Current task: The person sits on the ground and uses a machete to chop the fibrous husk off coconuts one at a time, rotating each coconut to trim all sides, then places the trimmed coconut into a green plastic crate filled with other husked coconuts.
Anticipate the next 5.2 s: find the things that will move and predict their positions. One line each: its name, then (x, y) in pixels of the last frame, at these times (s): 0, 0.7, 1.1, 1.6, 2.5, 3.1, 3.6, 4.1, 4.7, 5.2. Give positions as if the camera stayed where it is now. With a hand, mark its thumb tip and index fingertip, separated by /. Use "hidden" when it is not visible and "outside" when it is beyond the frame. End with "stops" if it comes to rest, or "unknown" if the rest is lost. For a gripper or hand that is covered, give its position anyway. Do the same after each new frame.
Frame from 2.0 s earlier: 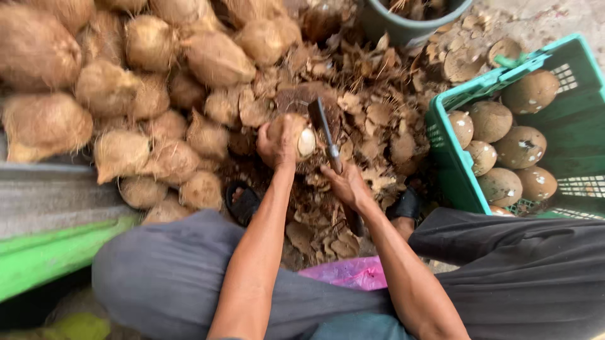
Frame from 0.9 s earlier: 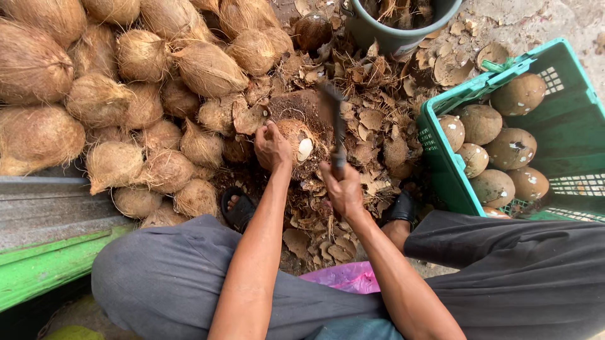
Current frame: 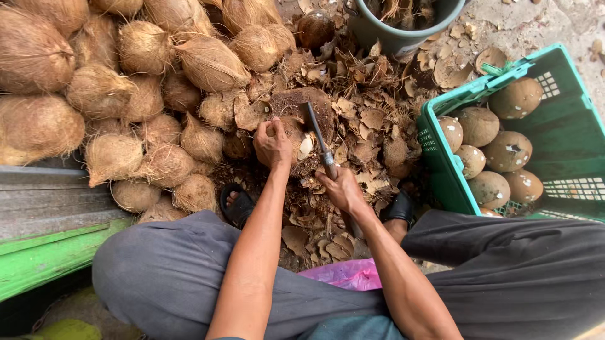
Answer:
machete with wooden handle: (326, 157) (330, 161) (336, 152) (349, 141) (325, 156) (337, 146) (339, 157) (326, 159) (341, 149) (339, 157)
left hand: (275, 118)/(275, 130) (277, 124)/(275, 132) (275, 121)/(273, 127) (276, 124)/(269, 129) (278, 127)/(268, 131) (285, 126)/(271, 122) (277, 127)/(267, 129) (277, 129)/(273, 132) (278, 120)/(272, 125) (277, 123)/(272, 126)
right hand: (317, 170)/(330, 185) (320, 178)/(328, 190) (327, 170)/(336, 176) (327, 160)/(333, 175) (317, 171)/(324, 183) (324, 165)/(336, 180) (323, 168)/(328, 183) (316, 178)/(318, 181) (323, 167)/(328, 181) (319, 165)/(326, 181)

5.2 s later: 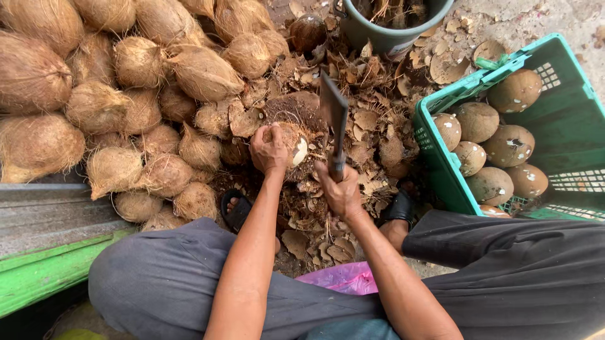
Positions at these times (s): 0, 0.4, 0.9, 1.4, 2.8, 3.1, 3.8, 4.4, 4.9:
machete with wooden handle: (337, 158) (324, 164) (332, 154) (323, 158) (323, 158) (341, 148) (323, 153) (331, 153) (317, 163)

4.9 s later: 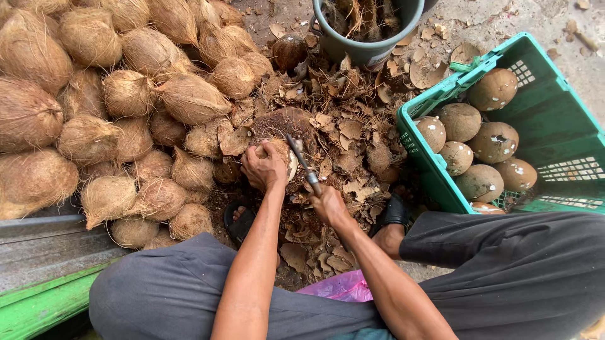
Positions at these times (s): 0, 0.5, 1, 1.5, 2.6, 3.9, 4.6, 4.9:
machete with wooden handle: (311, 176) (327, 171) (309, 179) (310, 171) (316, 173) (319, 172) (317, 167) (323, 162)
left hand: (267, 144)/(262, 152) (264, 137)/(260, 149) (261, 138)/(258, 150) (259, 141)/(258, 153) (268, 137)/(261, 144) (267, 143)/(263, 149) (286, 142)/(251, 141) (287, 149)/(250, 140)
right hand: (312, 189)/(314, 201) (311, 185)/(321, 197) (303, 184)/(315, 199) (300, 188)/(316, 200) (308, 186)/(324, 200) (310, 185)/(326, 197) (310, 182)/(322, 195) (313, 177)/(326, 191)

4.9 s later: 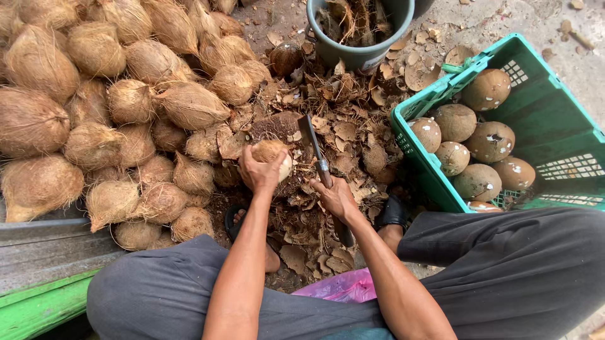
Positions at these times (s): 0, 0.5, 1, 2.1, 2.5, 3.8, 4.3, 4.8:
partly shelled coconut: (269, 161) (276, 162) (277, 163) (278, 164) (280, 163) (282, 163) (277, 163) (283, 161)
machete with wooden handle: (322, 164) (314, 174) (319, 166) (322, 168) (319, 173) (313, 174) (323, 165) (323, 168)
left hand: (287, 152)/(251, 145) (265, 138)/(259, 146) (264, 141)/(259, 147) (273, 146)/(259, 145) (269, 142)/(261, 148) (274, 145)/(262, 150) (276, 144)/(261, 149) (273, 141)/(264, 145)

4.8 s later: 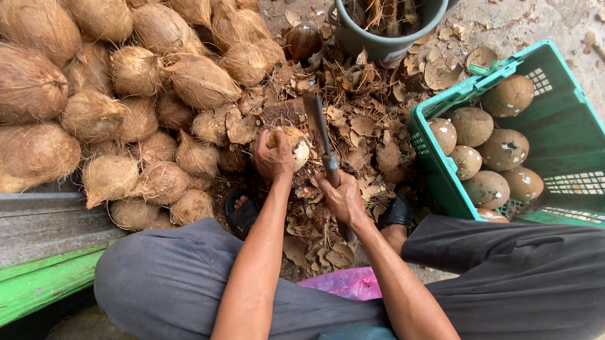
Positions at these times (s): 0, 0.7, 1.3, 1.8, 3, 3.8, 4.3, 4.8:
machete with wooden handle: (330, 161) (325, 166) (318, 167) (317, 172) (323, 161) (321, 172) (319, 168) (328, 158)
left hand: (279, 128)/(268, 130) (276, 131)/(263, 133) (275, 136)/(262, 135) (278, 132)/(259, 136) (269, 132)/(266, 141) (272, 131)/(250, 136) (270, 127)/(265, 132) (273, 129)/(261, 133)
right hand: (319, 177)/(332, 193) (318, 182)/(322, 189) (312, 184)/(319, 196) (306, 188)/(317, 196) (316, 178)/(327, 192) (314, 188)/(327, 195) (308, 181)/(321, 195) (312, 175)/(324, 191)

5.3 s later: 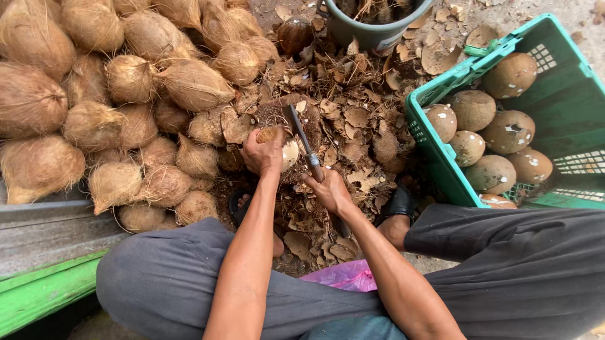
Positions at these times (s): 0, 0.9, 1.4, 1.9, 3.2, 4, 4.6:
machete with wooden handle: (312, 159) (324, 164) (321, 167) (326, 156) (324, 163) (325, 164) (322, 156)
left hand: (282, 128)/(263, 132) (275, 129)/(269, 130) (282, 130)/(268, 133) (275, 127)/(265, 128) (275, 131)/(266, 131) (273, 136)/(264, 134) (274, 139)/(265, 135)
right hand: (305, 177)/(317, 190) (318, 174)/(327, 186) (318, 177)/(326, 191) (318, 173)/(328, 181) (316, 176)/(329, 188) (319, 179)/(324, 188) (314, 174)/(326, 187)

